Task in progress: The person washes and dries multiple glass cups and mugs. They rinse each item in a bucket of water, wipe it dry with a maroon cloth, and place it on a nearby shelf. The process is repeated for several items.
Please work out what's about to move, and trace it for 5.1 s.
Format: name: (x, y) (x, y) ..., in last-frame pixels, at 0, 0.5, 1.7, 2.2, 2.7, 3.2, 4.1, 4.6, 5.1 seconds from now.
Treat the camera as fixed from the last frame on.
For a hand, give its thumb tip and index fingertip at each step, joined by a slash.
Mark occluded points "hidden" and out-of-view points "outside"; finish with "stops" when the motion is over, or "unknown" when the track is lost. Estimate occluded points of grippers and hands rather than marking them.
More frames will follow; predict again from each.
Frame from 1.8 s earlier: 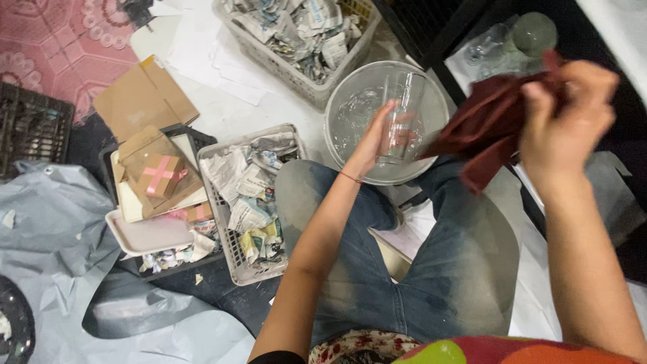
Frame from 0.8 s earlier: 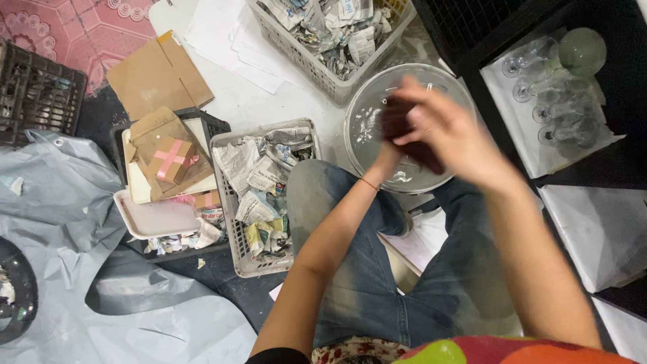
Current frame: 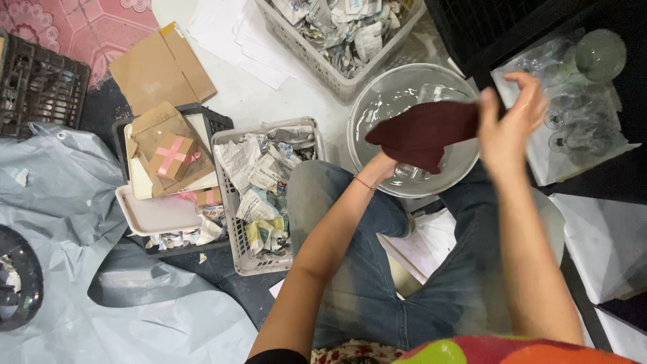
tall clear drinking glass: hidden (453, 118) (452, 117) (440, 115) (445, 117) (441, 117) (416, 125) (421, 132) (419, 131)
maroon cloth: (423, 131) (420, 147) (441, 138) (429, 134) (435, 149) (432, 145) (418, 167) (438, 147) (428, 149)
left hand: (415, 141)/(419, 140) (419, 158)/(426, 142) (446, 167)/(437, 127) (436, 151)/(429, 128) (436, 181)/(444, 157) (423, 148)/(406, 98) (429, 136)/(420, 119) (429, 146)/(435, 128) (387, 122)/(428, 125)
right hand: (483, 92)/(509, 84) (447, 128)/(444, 120) (431, 134)/(451, 95) (406, 144)/(425, 119) (435, 150)/(435, 115) (425, 142)/(430, 121) (434, 135)/(421, 128) (495, 95)/(458, 104) (406, 145)/(418, 123)

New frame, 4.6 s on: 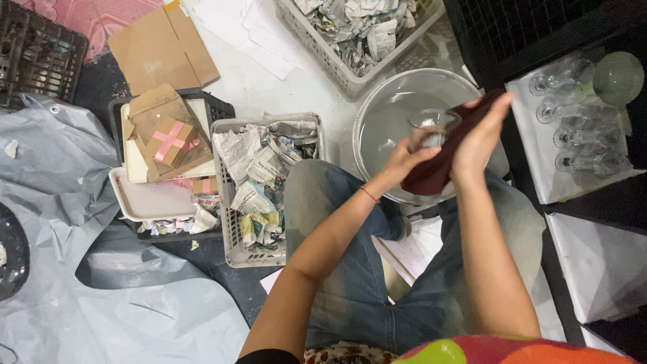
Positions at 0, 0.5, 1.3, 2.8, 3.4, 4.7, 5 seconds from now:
tall clear drinking glass: (430, 134) (429, 134) (451, 128) (443, 122) (434, 141) (455, 171) (469, 181)
maroon cloth: (447, 152) (437, 154) (438, 155) (512, 144) (458, 131) (480, 170) (465, 179)
left hand: (437, 149)/(444, 131) (396, 122)/(437, 127) (386, 105)/(430, 98) (431, 167)/(420, 120) (412, 160)/(428, 120) (421, 166)/(448, 143) (444, 184)/(462, 153)
right hand: (511, 103)/(471, 109) (416, 148)/(429, 126) (458, 130)/(438, 119) (498, 139)/(513, 117) (455, 108)/(462, 104) (490, 201)/(486, 182) (477, 194)/(463, 184)

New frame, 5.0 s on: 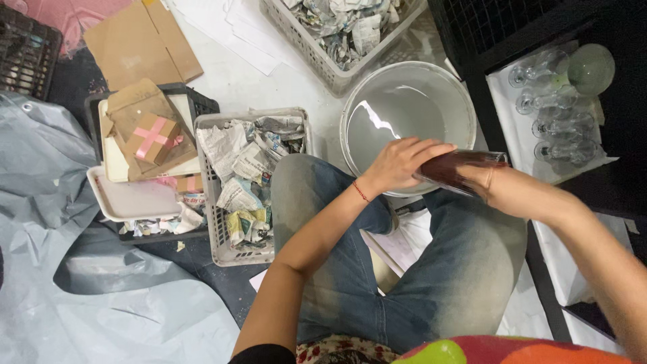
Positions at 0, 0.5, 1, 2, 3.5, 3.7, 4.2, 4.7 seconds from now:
tall clear drinking glass: (460, 171) (433, 154) (410, 153) (403, 144) (403, 148) (402, 147) (411, 152) (393, 143)
maroon cloth: (455, 169) (442, 156) (400, 145) (494, 180) (411, 161) (412, 164) (388, 136) (389, 140)
left hand: (435, 174)/(453, 143) (402, 120)/(413, 115) (385, 115)/(390, 113) (369, 109)/(379, 114) (368, 111)/(376, 114) (365, 106)/(372, 108) (385, 112)/(389, 114) (373, 107)/(379, 107)
right hand: (468, 183)/(454, 175) (447, 171)/(445, 165) (410, 168)/(404, 153) (502, 199)/(549, 197) (431, 172)/(463, 159) (423, 179)/(426, 169) (399, 165)/(384, 142) (391, 164)/(397, 139)

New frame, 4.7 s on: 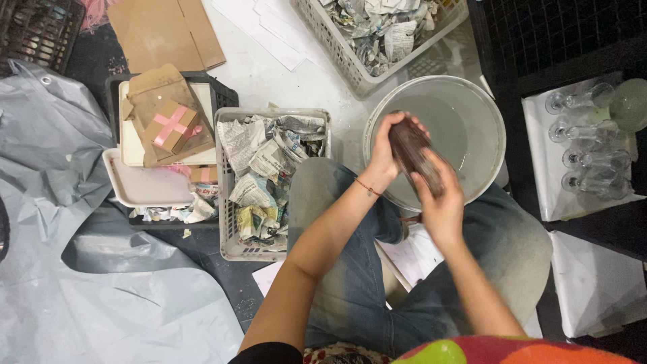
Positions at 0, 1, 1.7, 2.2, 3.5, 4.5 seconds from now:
tall clear drinking glass: (417, 154) (401, 140) (409, 154) (415, 155) (487, 255) outside
maroon cloth: (414, 152) (439, 186) (440, 164) (435, 179) (534, 302) outside
left hand: (400, 114)/(406, 115) (370, 97)/(381, 103) (388, 105)/(400, 109) (396, 100)/(414, 107) (493, 205)/(514, 198) outside
right hand: (414, 177)/(424, 152) (461, 197)/(448, 175) (430, 180)/(465, 134) (432, 178)/(432, 166) (502, 285)/(539, 290) outside

